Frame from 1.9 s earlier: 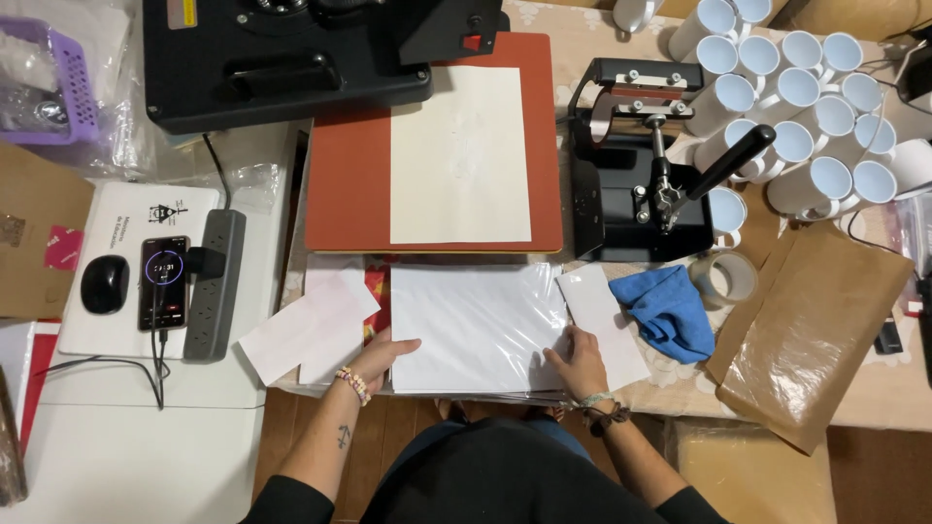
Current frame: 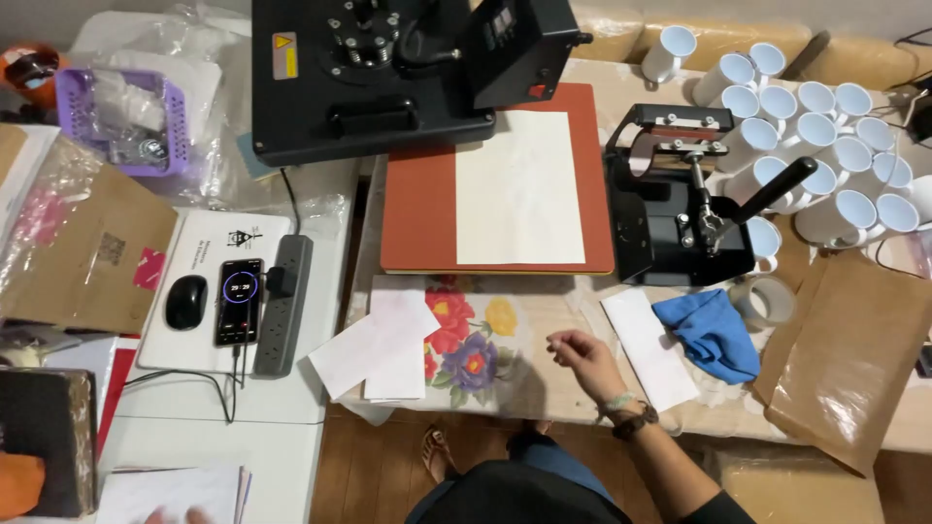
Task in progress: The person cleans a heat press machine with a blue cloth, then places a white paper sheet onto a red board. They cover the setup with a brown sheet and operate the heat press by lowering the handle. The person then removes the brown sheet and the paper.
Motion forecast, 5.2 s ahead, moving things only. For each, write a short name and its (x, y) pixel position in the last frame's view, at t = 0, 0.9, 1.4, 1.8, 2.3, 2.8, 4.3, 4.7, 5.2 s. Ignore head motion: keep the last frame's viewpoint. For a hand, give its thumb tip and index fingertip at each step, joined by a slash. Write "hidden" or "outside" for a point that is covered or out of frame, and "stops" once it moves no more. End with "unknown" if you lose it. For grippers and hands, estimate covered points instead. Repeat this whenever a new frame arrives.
cream paper sheet: (518, 189) (518, 189) (518, 189) (512, 187) (578, 273) (531, 338) hidden hidden hidden
right hand: (555, 344)/(550, 340) (606, 232)/(592, 244) (601, 238)/(586, 249) (588, 242)/(572, 248) (627, 275)/(618, 268) (652, 307)/(600, 318) (531, 361)/(527, 357) (683, 397)/(675, 391) (747, 398)/(738, 389)

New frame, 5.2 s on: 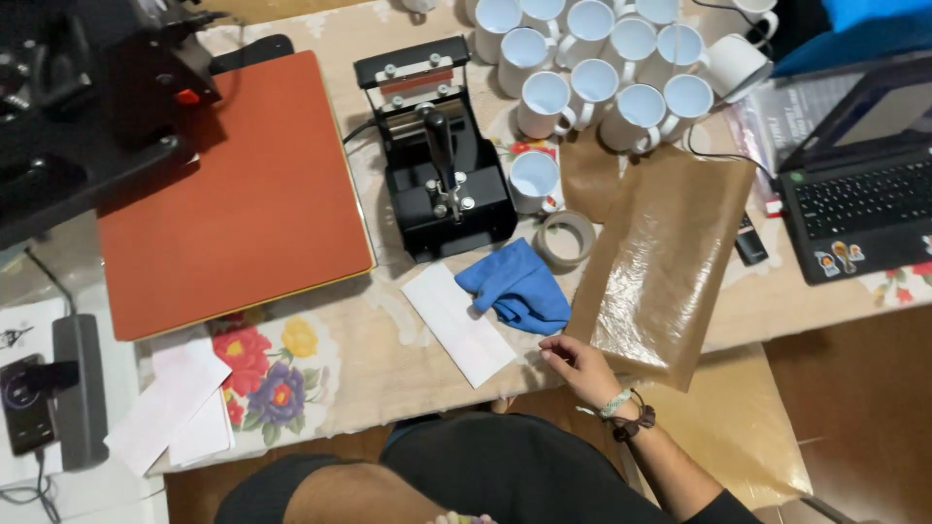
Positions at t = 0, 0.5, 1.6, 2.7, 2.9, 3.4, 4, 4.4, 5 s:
narrow white paper strip: (457, 323) (457, 323) (449, 350) (388, 360) (387, 355) (376, 353) (356, 355) (363, 352) (383, 351)
right hand: (545, 355)/(541, 346) (529, 355)/(525, 346) (502, 373)/(503, 379) (430, 341)/(437, 335) (429, 336)/(436, 329) (415, 333)/(421, 326) (402, 338)/(402, 327) (410, 328)/(414, 315) (429, 324)/(436, 314)

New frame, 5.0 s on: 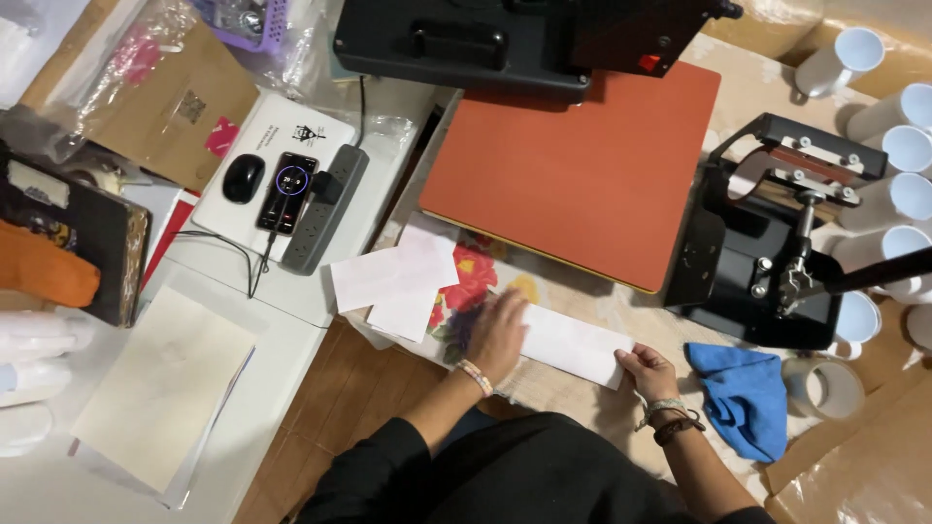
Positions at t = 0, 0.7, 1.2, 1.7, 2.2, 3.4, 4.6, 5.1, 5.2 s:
narrow white paper strip: (568, 345) (567, 336) (561, 335) (575, 342) (567, 328) (571, 339) (571, 180) (571, 149) (573, 148)
left hand: (529, 326)/(530, 302) (556, 357)/(552, 304) (558, 356)/(553, 304) (569, 341)/(573, 301) (571, 343)/(572, 300) (503, 337)/(493, 321) (505, 167)/(497, 161) (512, 138)/(504, 133) (511, 137)/(502, 131)
right hand: (620, 351)/(626, 346) (547, 374)/(554, 327) (576, 372)/(584, 327) (594, 359)/(609, 322) (573, 337)/(581, 304) (639, 356)/(637, 357) (624, 217)/(632, 215) (629, 185)/(638, 183) (634, 183)/(642, 181)

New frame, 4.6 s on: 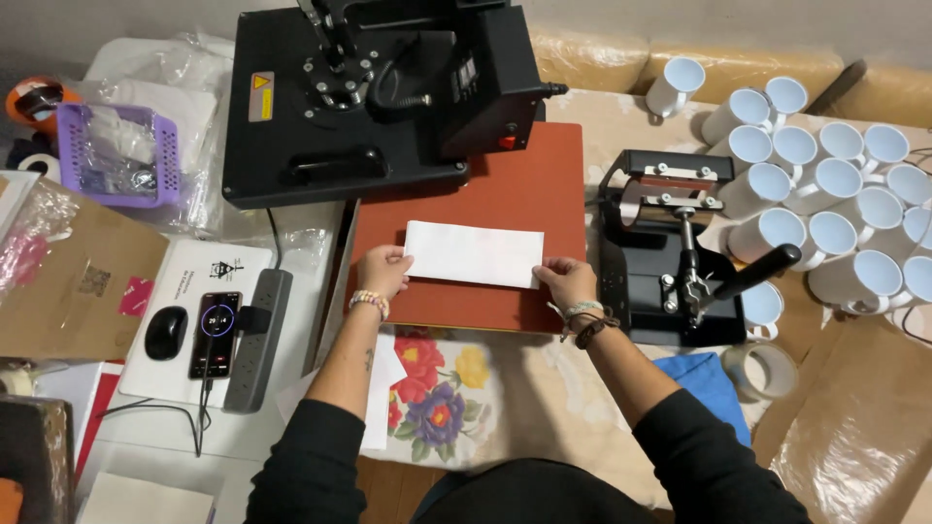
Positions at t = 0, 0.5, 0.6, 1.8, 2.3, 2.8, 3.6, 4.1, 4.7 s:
narrow white paper strip: (473, 255) (466, 225) (467, 224) (476, 225) stops
large glossy brown sheet: (852, 422) (852, 422) (852, 422) (857, 432) (848, 429) (844, 427) (896, 450) (902, 461) (874, 435)
left hand: (411, 259)/(404, 253) (410, 230)/(403, 226) (409, 230)/(401, 225) (491, 306)/(473, 264) (491, 344)/(468, 315) (513, 365)/(504, 340) (643, 408)/(653, 394) (611, 402)/(620, 386) (601, 408)/(611, 394)
right hand: (531, 273)/(539, 268) (529, 241)/(537, 236) (532, 239)/(539, 234) (853, 505)/(872, 497) (816, 494)/(904, 503) outside/(835, 485) outside outside outside

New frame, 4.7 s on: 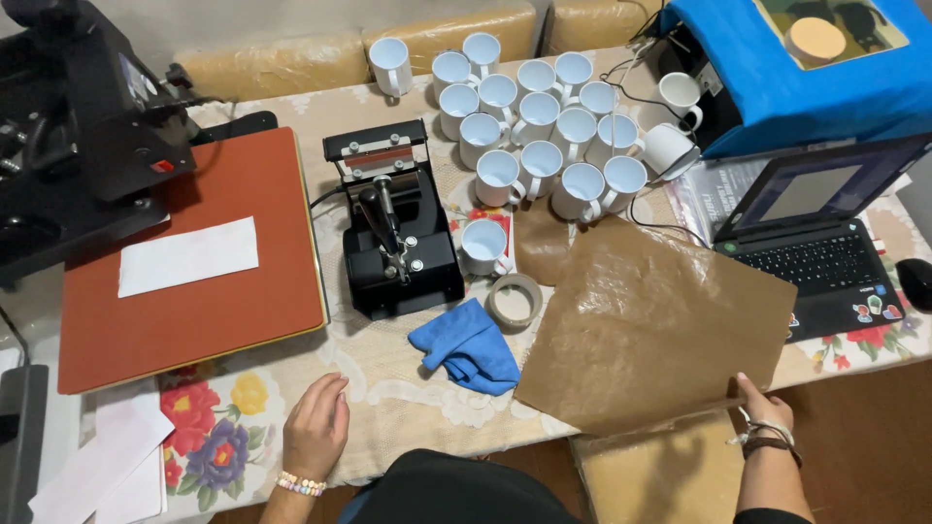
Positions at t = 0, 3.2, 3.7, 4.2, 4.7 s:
large glossy brown sheet: (655, 326) (246, 427) (124, 383) (177, 415) (192, 390)
left hand: (339, 397)/(345, 380) (73, 372)/(87, 348) outside (12, 422)/(29, 411) (38, 398)/(52, 391)

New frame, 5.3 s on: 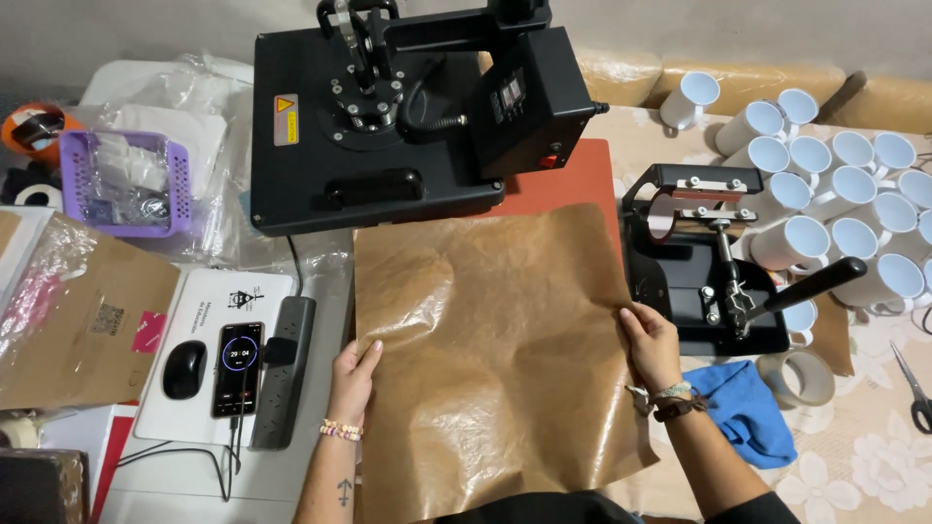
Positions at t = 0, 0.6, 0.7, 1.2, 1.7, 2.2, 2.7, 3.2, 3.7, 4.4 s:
large glossy brown sheet: (498, 361) (498, 346) (497, 337) (491, 282) (501, 286) (500, 268) (498, 255) (509, 250) stops
left hand: (379, 341)/(382, 339) (385, 331)/(386, 329) (384, 324)/(385, 322) (370, 297)/(366, 291) (378, 357)/(373, 353) (374, 347)/(376, 339) (373, 337)/(368, 332) (377, 321)/(370, 313) (384, 335)/(374, 327) (371, 347)/(373, 334)
right hand: (622, 311)/(621, 301) (623, 296)/(622, 288) (621, 287)/(620, 280) (620, 258)/(619, 260) (628, 337)/(640, 336) (633, 337)/(639, 328) (623, 329)/(635, 321) (638, 320)/(649, 308) (633, 333)/(641, 319) (623, 349)/(647, 322)

